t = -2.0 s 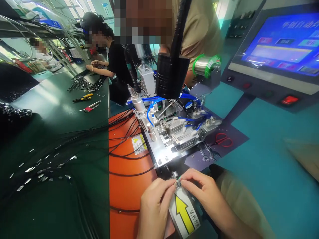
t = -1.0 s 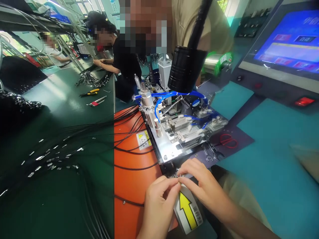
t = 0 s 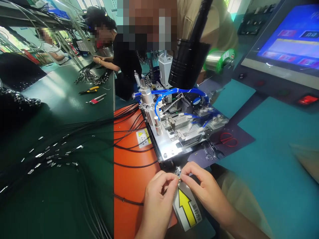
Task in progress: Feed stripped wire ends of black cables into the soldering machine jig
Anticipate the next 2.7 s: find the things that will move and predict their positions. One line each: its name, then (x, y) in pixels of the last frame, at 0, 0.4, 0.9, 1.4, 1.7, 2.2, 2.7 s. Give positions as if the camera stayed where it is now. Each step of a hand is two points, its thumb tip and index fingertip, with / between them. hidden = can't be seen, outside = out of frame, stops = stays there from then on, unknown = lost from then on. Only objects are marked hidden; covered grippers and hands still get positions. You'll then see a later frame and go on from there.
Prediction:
black cable with stripped end: (133, 202) (133, 203) (134, 197) (131, 193) stops
left hand: (178, 178)/(180, 185) (179, 180)/(181, 190) (176, 176)/(179, 176) (170, 177)/(172, 182) (166, 179)/(180, 171) (162, 177)/(182, 167) (168, 177)/(180, 169)
right hand: (181, 174)/(184, 184) (182, 175)/(182, 185) (186, 170)/(183, 178) (186, 166)/(183, 172) (185, 165)/(183, 171) (184, 165)/(185, 171) (183, 166)/(186, 171)

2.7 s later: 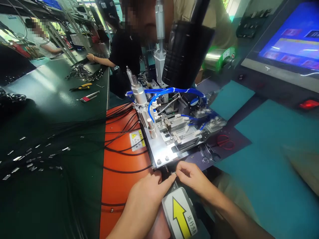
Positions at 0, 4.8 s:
black cable with stripped end: (117, 204) (128, 186)

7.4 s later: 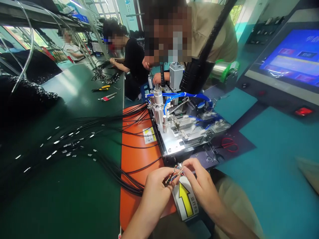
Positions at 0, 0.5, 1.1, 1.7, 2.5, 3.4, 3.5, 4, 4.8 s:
bunch of black cables with stripped ends: (135, 188) (136, 188) (138, 187) (135, 180) (137, 175) (135, 170) (135, 170) (132, 173) (132, 169)
black cable with stripped end: hidden (176, 178) (178, 180) (174, 168) (176, 167) (179, 166) (179, 166) (175, 164) (139, 153)
left hand: (180, 174)/(181, 183) (181, 176)/(181, 184) (176, 180)/(181, 184) (167, 172)/(174, 172) (165, 171)/(176, 168) (165, 168)/(182, 163) (165, 168)/(182, 163) (162, 173)/(172, 167) (163, 169)/(168, 163)
right hand: (184, 168)/(183, 173) (186, 171)/(186, 181) (186, 172)/(187, 181) (189, 162)/(186, 166) (187, 163)/(184, 167) (185, 163)/(185, 168) (185, 163)/(186, 168) (183, 161)/(187, 168) (192, 160)/(193, 167)

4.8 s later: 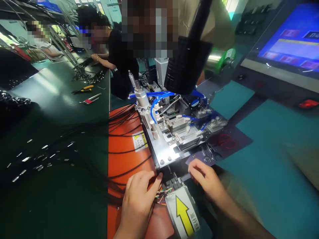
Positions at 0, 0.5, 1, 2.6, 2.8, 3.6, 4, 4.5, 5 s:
bunch of black cables with stripped ends: (117, 194) (115, 197) (115, 204) (81, 231) (90, 227) (117, 216) (116, 218) (117, 220) (119, 216)
black cable with stripped end: hidden hidden hidden (140, 179) (134, 174) stops
black cable with stripped end: hidden hidden hidden hidden hidden (168, 199) (166, 191) (169, 196) (169, 192)
left hand: (156, 186)/(162, 177) (161, 193)/(165, 184) (170, 204)/(163, 210) (142, 216)/(150, 188) unknown
right hand: (189, 169)/(191, 178) (173, 192)/(175, 203) (180, 200)/(180, 212) (186, 187)/(185, 185) (191, 199)/(191, 200) (178, 188)/(176, 196) (177, 197)/(174, 209) (176, 187)/(180, 203) (179, 189)/(179, 201)

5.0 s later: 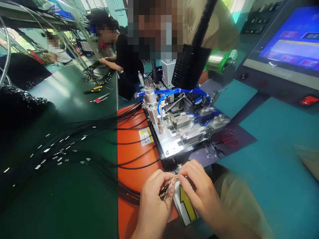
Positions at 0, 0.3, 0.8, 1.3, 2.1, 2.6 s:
bunch of black cables with stripped ends: (131, 195) (132, 192) (130, 188) (129, 181) stops
black cable with stripped end: (173, 177) (174, 175) (174, 171) (178, 168) (179, 167) (170, 172)
left hand: (176, 180)/(178, 188) (175, 179)/(179, 179) (167, 176)/(168, 184) (161, 176)/(181, 166) (165, 175)/(183, 166) (161, 176)/(167, 180)
right hand: (182, 175)/(183, 185) (185, 170)/(182, 180) (187, 165)/(184, 169) (186, 162)/(185, 170) stops

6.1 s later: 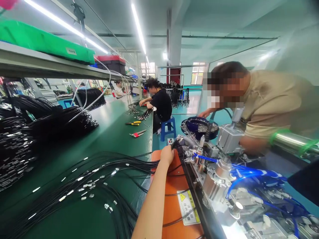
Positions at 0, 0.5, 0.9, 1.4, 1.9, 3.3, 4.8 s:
bunch of black cables with metal connectors: (167, 154) (157, 164) (142, 179) (96, 226) (99, 233) (107, 237) (107, 238)

